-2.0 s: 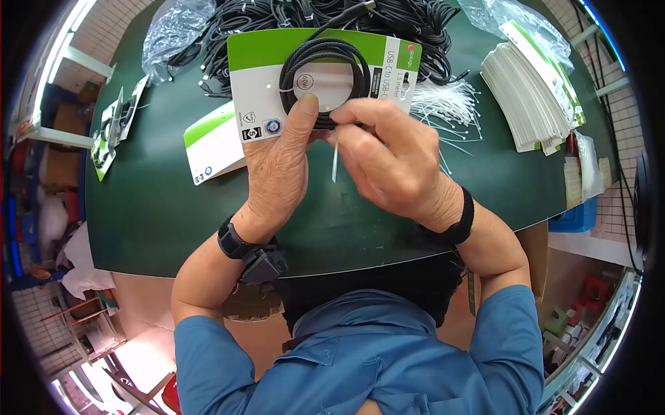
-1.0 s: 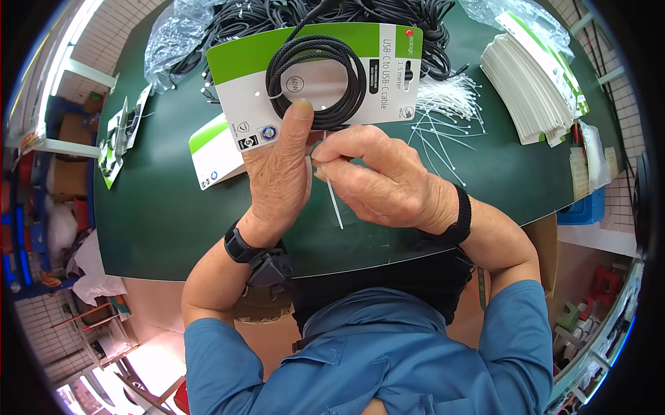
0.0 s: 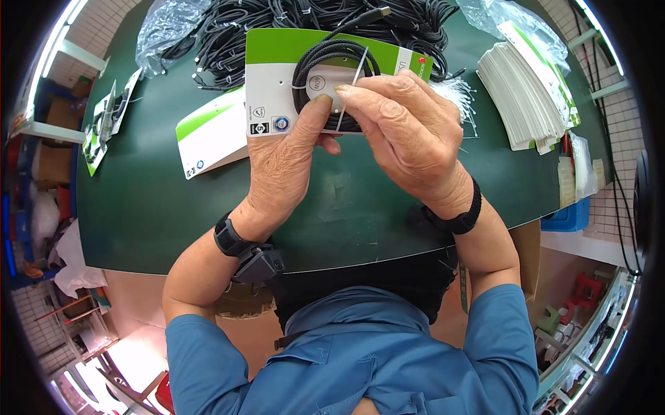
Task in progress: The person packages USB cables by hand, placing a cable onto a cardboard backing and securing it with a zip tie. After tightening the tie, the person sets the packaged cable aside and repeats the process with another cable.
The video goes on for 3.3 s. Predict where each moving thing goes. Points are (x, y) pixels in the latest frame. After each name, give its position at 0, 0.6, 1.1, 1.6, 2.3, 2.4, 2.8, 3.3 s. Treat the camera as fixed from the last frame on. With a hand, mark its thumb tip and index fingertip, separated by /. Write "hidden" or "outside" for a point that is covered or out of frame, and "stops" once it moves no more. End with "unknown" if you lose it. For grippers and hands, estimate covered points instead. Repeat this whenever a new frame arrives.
green and white cardboard backing card: (338, 81) (333, 74) (329, 71) (330, 75) (332, 79) (327, 82) (284, 70) (271, 68)
coiled black USB cable: (336, 84) (330, 79) (332, 80) (335, 82) (339, 86) (326, 85) (268, 74) (258, 69)
white zip tie: (350, 90) (338, 133) (337, 135) (336, 134) (336, 135) hidden hidden hidden
left hand: (322, 100)/(317, 83) (316, 94)/(308, 69) (315, 97)/(302, 70) unknown
right hand: (357, 101)/(349, 89) (358, 149)/(344, 137) (352, 138)/(344, 135) (350, 139)/(342, 134) (353, 126)/(343, 125) (351, 125)/(343, 123) (332, 135)/(338, 132) (337, 135)/(344, 130)

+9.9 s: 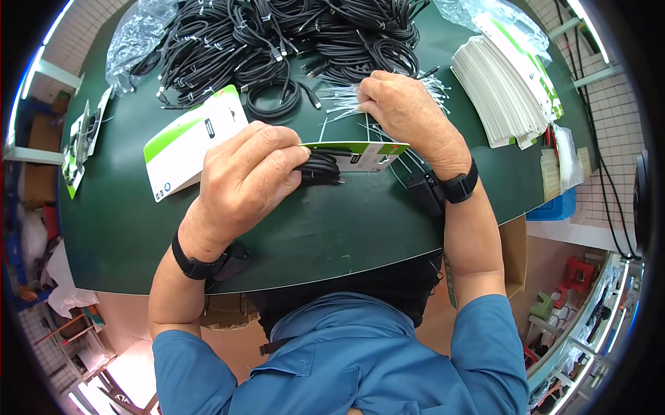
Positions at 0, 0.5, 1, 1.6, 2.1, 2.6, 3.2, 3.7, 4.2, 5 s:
green and white cardboard backing card: (327, 157) (336, 177) (341, 180) (337, 177) (335, 179) (339, 182) (334, 174) (323, 168) (321, 167) (324, 159)
coiled black USB cable: (314, 168) (323, 183) (326, 189) (324, 185) (325, 186) (330, 190) (327, 184) (321, 179) (319, 178) (320, 172)
white zip tie: (322, 133) (335, 151) (338, 155) (339, 152) (338, 153) (342, 154) (339, 149) (330, 141) stops
white zip tie: hidden hidden hidden hidden (372, 98) (388, 66) (388, 106) (350, 69) (332, 77) (328, 87)
left hand: (291, 168)/(297, 152) (298, 181)/(308, 169) (299, 186)/(311, 172) (300, 183)/(308, 169) (300, 181)/(308, 172) (303, 187)/(311, 179) (302, 182)/(309, 170) (300, 173)/(305, 165) (297, 173)/(304, 164) (300, 165)/(305, 157)
right hand: (366, 106)/(364, 99) (365, 111)/(364, 106) (376, 128)/(389, 119) (369, 113)/(376, 109) (374, 98)/(375, 89) (383, 57)/(386, 62) (362, 74)/(352, 71) (344, 102)/(331, 108) (342, 97)/(331, 106) (325, 99)/(329, 106)

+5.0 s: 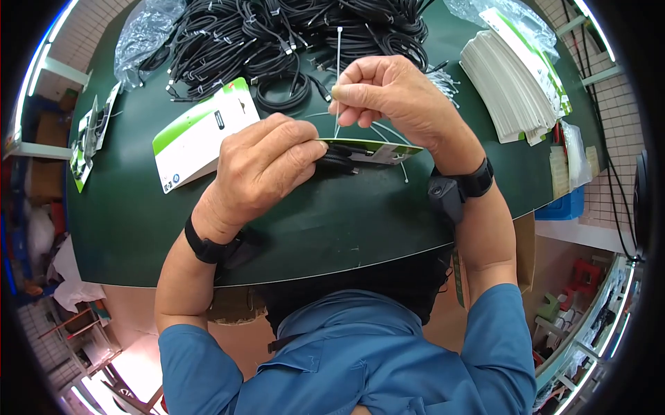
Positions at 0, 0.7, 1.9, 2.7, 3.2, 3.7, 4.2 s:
green and white cardboard backing card: (335, 148) (336, 149) (335, 152) (331, 150) (325, 144) (325, 159) (324, 169)
coiled black USB cable: (330, 162) (330, 163) (330, 166) (325, 163) (316, 155) (317, 162) (320, 166)
white zip tie: (338, 131) (337, 134) hidden hidden (328, 173) (328, 185) (333, 194)
white zip tie: (338, 78) (335, 92) (330, 174) (338, 159) (303, 111) (320, 108) (315, 106)
left hand: (310, 155)/(315, 146) (310, 159)/(316, 151) (309, 158)/(313, 156) (308, 156)/(308, 157) (298, 147)/(302, 135) (298, 149)/(296, 133) (300, 150)/(299, 139)
right hand: (335, 89)/(339, 97) (328, 108)/(334, 111) (326, 129)/(319, 135) (327, 126)/(318, 128) (349, 80)/(338, 76) (313, 127)/(318, 114) (308, 122)/(323, 114)

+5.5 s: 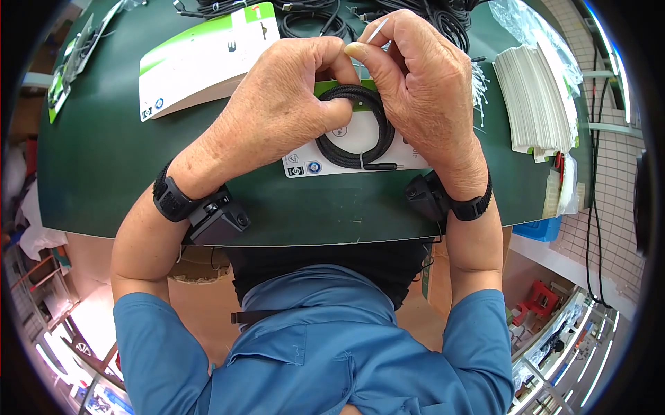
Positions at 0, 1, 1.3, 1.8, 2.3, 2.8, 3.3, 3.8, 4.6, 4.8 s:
green and white cardboard backing card: (355, 128) (349, 119) (345, 113) (341, 114) (329, 109) (329, 110) (330, 111) (328, 120) (338, 122) (342, 106)
coiled black USB cable: (353, 127) (347, 115) (342, 110) (338, 112) (332, 108) (331, 109) (332, 111) (337, 118) (344, 116) (340, 106)
white zip tie: (362, 161) (358, 156) (356, 152) (352, 154) (343, 148) (344, 148) (343, 151) (348, 156) (359, 155) (351, 143)
white zip tie: (371, 37) (405, 68) (388, 101) (378, 76) (367, 75) (363, 75) (356, 77) (352, 71) (352, 72) (347, 64)
left hand: (331, 103)/(342, 88) (325, 84)/(349, 61) (321, 85)/(351, 65) (317, 84)/(347, 65) (307, 80)/(343, 59) (309, 80)/(344, 59) (310, 83)/(344, 63) (336, 88)/(349, 67) (341, 89)/(351, 68) (331, 77)/(348, 61)
right hand: (359, 48)/(389, 51) (379, 62)/(360, 39) (381, 109)/(359, 76) (374, 117)/(370, 96) (370, 115)/(371, 112) (367, 101)/(371, 100) (363, 103)/(364, 99) (355, 103)/(333, 86) (352, 100)/(341, 83) (360, 89)/(359, 71)

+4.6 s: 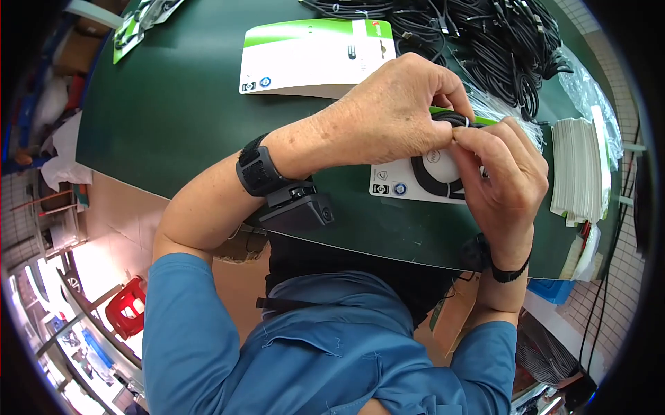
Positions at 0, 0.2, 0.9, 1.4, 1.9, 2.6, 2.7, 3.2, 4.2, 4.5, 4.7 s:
green and white cardboard backing card: (439, 158) (448, 146) (481, 152) (479, 168) (472, 174) (467, 153) (468, 148) (453, 134) (466, 130) (466, 142) (466, 140)
coiled black USB cable: (445, 155) (446, 146) (460, 147) (457, 164) (461, 166) (457, 159) (460, 154) (451, 139) (457, 129) (457, 142) (459, 141)
white zip tie: (449, 190) (447, 179) (465, 188) (458, 198) (463, 186) hidden hidden hidden (441, 156) (441, 168) (441, 165)
white zip tie: (467, 123) (466, 117) (465, 117) (464, 137) (458, 135) (472, 119) (471, 108) (475, 112) (480, 118) hidden hidden
left hand: (450, 132)/(459, 115) (446, 119)/(459, 109) (450, 113)/(478, 105) (439, 135)/(476, 125) (447, 169)/(484, 148) (440, 147)/(469, 141) (441, 144)/(468, 135) (436, 130)/(455, 111) (446, 104)/(455, 48) (449, 115)/(465, 63) (454, 116)/(469, 54)
right hand: (456, 144)/(459, 131) (468, 139)/(476, 127) (480, 172)/(473, 117) (469, 134)/(472, 113) (471, 124)/(467, 119) (494, 110)/(491, 99) (508, 118)/(510, 102) (470, 144)/(477, 130) (492, 136)/(488, 118) (484, 144)/(474, 130) (483, 147)/(474, 129)

